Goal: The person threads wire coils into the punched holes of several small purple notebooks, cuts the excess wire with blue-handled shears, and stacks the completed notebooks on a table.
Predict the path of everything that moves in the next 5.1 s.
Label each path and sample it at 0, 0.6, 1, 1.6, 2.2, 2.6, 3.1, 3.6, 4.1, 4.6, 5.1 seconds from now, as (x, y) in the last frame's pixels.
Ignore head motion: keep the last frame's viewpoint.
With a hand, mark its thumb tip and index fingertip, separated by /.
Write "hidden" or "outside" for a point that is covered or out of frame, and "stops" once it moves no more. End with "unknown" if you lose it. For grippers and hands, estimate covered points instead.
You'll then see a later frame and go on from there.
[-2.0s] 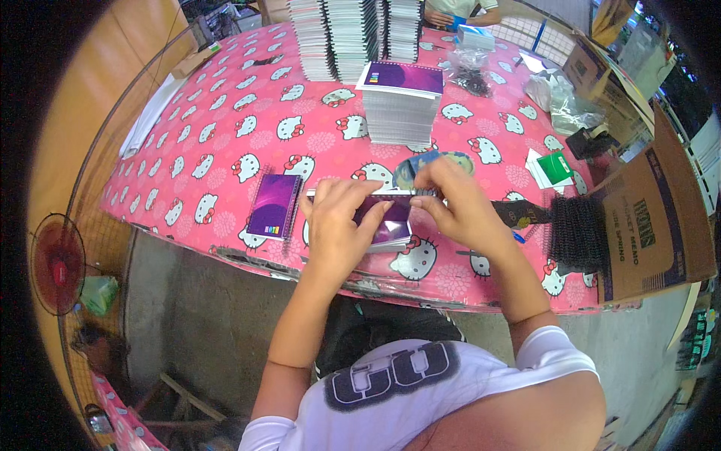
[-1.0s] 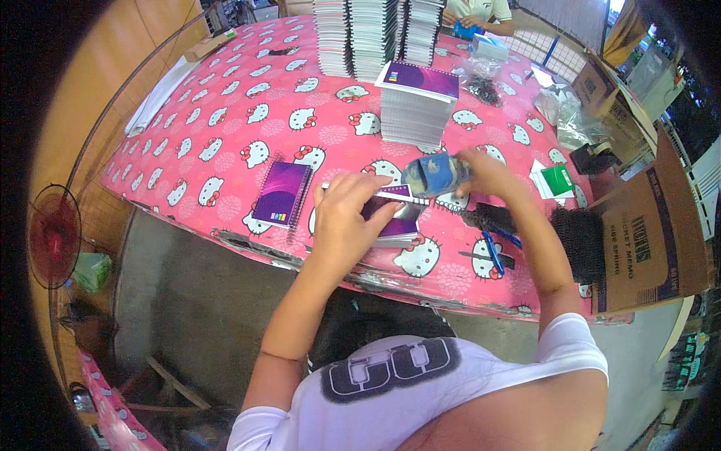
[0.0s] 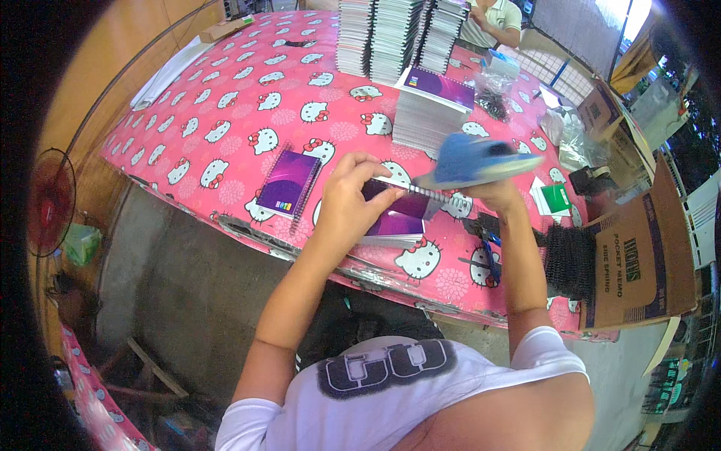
blue and yellow slide sandal: (478, 163) (440, 146) (417, 147) (420, 148) (455, 176) stops
blue-handled shears: (489, 246) (489, 246) (489, 246) (489, 246) (489, 246) (489, 246) (489, 246) (489, 246) (493, 238) (424, 247) (418, 243)
small purple notebook: (401, 200) (402, 196) (403, 197) (406, 201) (409, 199) (370, 203) (370, 213) (368, 213) (381, 154) (380, 193) (378, 197)
black wire coil: (431, 195) (432, 189) (413, 182) (418, 190) (416, 183) (397, 174) (370, 191) (363, 196) (391, 151) (399, 193) (398, 199)
left hand: (398, 193)/(387, 174) (384, 183)/(365, 155) (365, 182)/(355, 154) (364, 185)/(359, 161) (372, 185)/(370, 164) (363, 189)/(366, 177) (359, 202)/(359, 181) (356, 204)/(352, 183) (371, 196)/(362, 184) (385, 223)/(381, 209) (384, 229)/(383, 217)
right hand: (458, 185)/(456, 156) (436, 171)/(425, 145) (422, 178)/(410, 145) (415, 177)/(407, 140) (480, 175)/(495, 156) (351, 237)/(382, 160) (381, 198)/(381, 183) (375, 224)/(379, 195) (485, 248)/(511, 233) (420, 264)/(428, 230) (413, 260)/(425, 229)

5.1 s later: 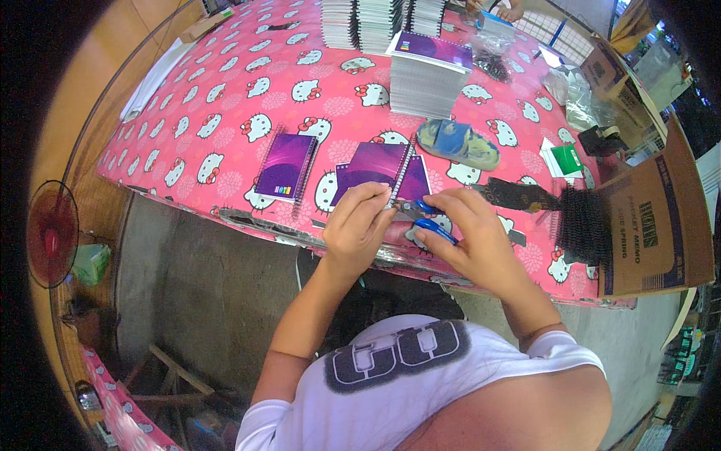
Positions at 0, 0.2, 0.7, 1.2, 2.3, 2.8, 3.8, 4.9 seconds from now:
blue-handled shears: (426, 218) (427, 221) (462, 196) (503, 218) stops
small purple notebook: (379, 171) (379, 172) (346, 149) (294, 172) (276, 166) stops
small purple notebook: (415, 184) (415, 184) (415, 184) (415, 184) (375, 168) (400, 181) (398, 178) (404, 185)
black wire coil: (401, 171) (401, 172) (359, 142) (304, 176) (296, 168) stops
black wire coil: hidden hidden hidden hidden hidden hidden (464, 173) (436, 175)
left hand: (389, 205)/(387, 192) (385, 205)/(385, 192) (328, 153)/(320, 148) (318, 135)/(309, 120) (351, 166)/(337, 132) (382, 176)/(380, 149) (415, 176)/(402, 165) (413, 182)/(404, 169)
right hand: (423, 236)/(433, 202) (425, 235)/(435, 199) (460, 206)/(464, 187) (359, 221)/(339, 203) (379, 196)/(373, 165) (399, 195)/(410, 173) (458, 178)/(456, 162) (434, 185)/(437, 166)

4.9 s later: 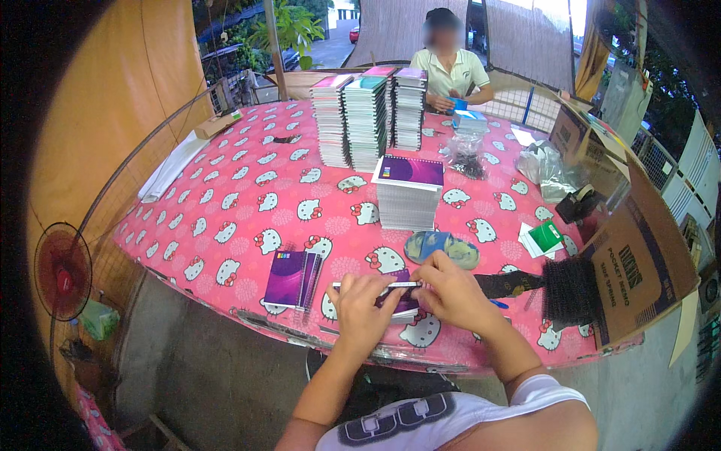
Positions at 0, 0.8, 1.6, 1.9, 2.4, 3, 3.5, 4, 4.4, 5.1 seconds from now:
blue and yellow slide sandal: (442, 248) (440, 232) (400, 247) (397, 248) (403, 240) (434, 249) (429, 259) stops
small purple notebook: (392, 295) (396, 294) (391, 293) (393, 290) (393, 290) (396, 286) (376, 294) (381, 295) (379, 299) (386, 289)
black wire coil: (417, 284) (429, 285) (409, 287) (405, 280) (398, 278) (397, 275) (376, 282) (391, 278) (374, 286) (386, 274)
left hand: (399, 292)/(391, 282) (398, 289)/(383, 279) (367, 288)/(356, 265) (366, 287)/(356, 265) (359, 285)/(350, 264) (364, 285)/(358, 269) (367, 285)/(363, 269) (369, 288)/(366, 271) (368, 293)/(363, 274) (369, 283)/(361, 273)
right hand: (416, 293)/(417, 277) (452, 260)/(455, 241) (427, 258)/(416, 238) (424, 261)/(411, 240) (410, 263)/(396, 242) (461, 252)/(465, 238) (359, 301)/(379, 232) (377, 317)/(381, 268) (386, 289)/(383, 279) (477, 304)/(493, 273)

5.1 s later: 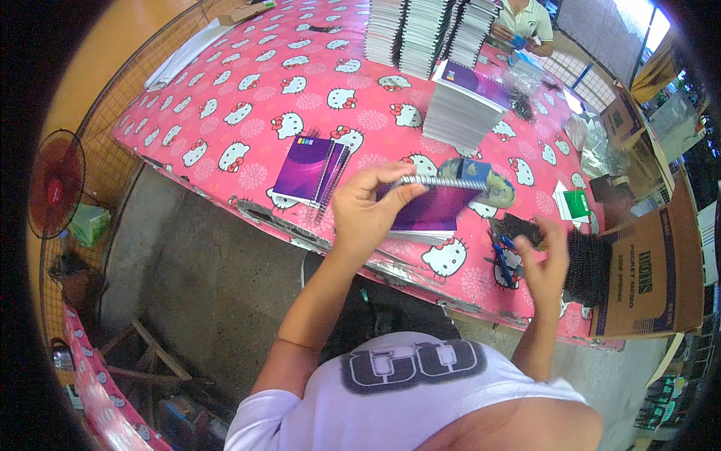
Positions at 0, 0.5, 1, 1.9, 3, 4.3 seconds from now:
blue-handled shears: (502, 250) (498, 246) (457, 234) (498, 232) (522, 250) (522, 250)
small purple notebook: (435, 200) (425, 192) (426, 190) (331, 154) (327, 163) (327, 163)
small purple notebook: (426, 224) (426, 224) (426, 224) (426, 224) (426, 224) (430, 203)
black wire coil: (444, 182) (442, 192) (441, 190) (319, 120) (306, 156) (306, 156)
left hand: (418, 188)/(412, 173) (424, 217)/(424, 203) (418, 219)/(422, 202) (288, 164)/(282, 176) (338, 182)/(316, 157) (381, 199)/(381, 170)
right hand: (515, 245)/(538, 219) (487, 260)/(498, 243) (453, 257)/(470, 221) (492, 245)/(500, 229) (389, 228)/(373, 218) (420, 214)/(436, 196)

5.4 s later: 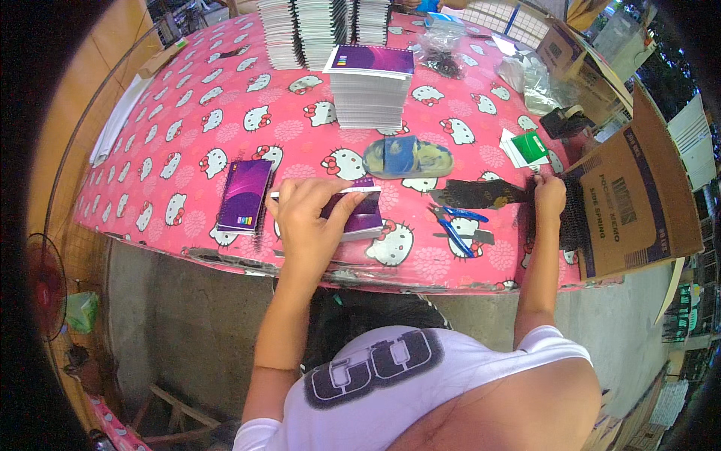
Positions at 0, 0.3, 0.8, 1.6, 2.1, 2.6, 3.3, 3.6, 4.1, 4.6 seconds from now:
blue and yellow slide sandal: (408, 157) (408, 157) (408, 157) (408, 157) (408, 157) (474, 127) (398, 136) (339, 147) (397, 164) (410, 166)
blue-handled shears: (454, 222) (454, 222) (454, 222) (454, 222) (454, 222) (454, 222) (454, 222) (454, 222) (454, 222) (430, 222)
black wire coil: hidden (446, 162) (402, 190) (381, 188) (380, 196) (404, 190) (369, 192) (356, 189) (342, 189) (350, 201)
left hand: (357, 197)/(344, 185) (356, 196)/(343, 187) (361, 199)/(348, 190) (357, 200)/(349, 189) (355, 208)/(347, 194) (370, 201)/(354, 182) (319, 192)/(307, 172) (318, 193)/(303, 169) (309, 197)/(295, 179) (352, 229)/(337, 225)
right hand: (537, 176)/(543, 178) (466, 177)/(459, 164) (391, 197)/(383, 182) (372, 198)/(379, 180) (381, 189)/(383, 174) (431, 154)/(431, 123) (392, 160)/(375, 132) (378, 164)/(363, 136) (426, 168)/(425, 139) (435, 238)/(442, 209)

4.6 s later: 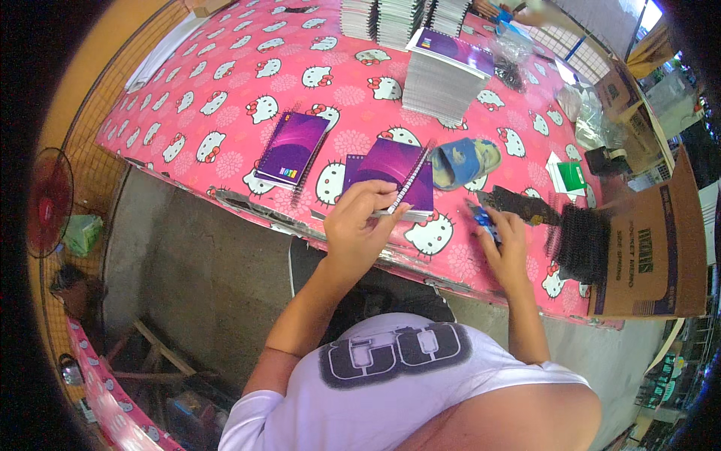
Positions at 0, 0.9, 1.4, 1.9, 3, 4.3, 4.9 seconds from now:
blue-handled shears: (483, 220) (496, 212) (512, 226) stops
small purple notebook: (394, 174) (309, 125) (297, 161) (297, 158) (288, 151) stops
small purple notebook: (416, 196) (416, 196) (416, 196) (416, 196) (378, 185) (414, 182) (409, 185)
black wire coil: (412, 178) (322, 114) hidden hidden (310, 151) stops
left hand: (405, 207)/(393, 199) (309, 107)/(295, 66) (331, 141)/(339, 117) (332, 131)/(337, 105) (338, 168)/(330, 152) (416, 172)/(415, 161) (416, 169)/(415, 158)
right hand: (474, 237)/(487, 211) (495, 225)/(503, 212) (366, 219)/(349, 208) (357, 208)/(347, 200) (381, 161)/(373, 153) (543, 193)/(558, 198) (564, 218)/(569, 216)

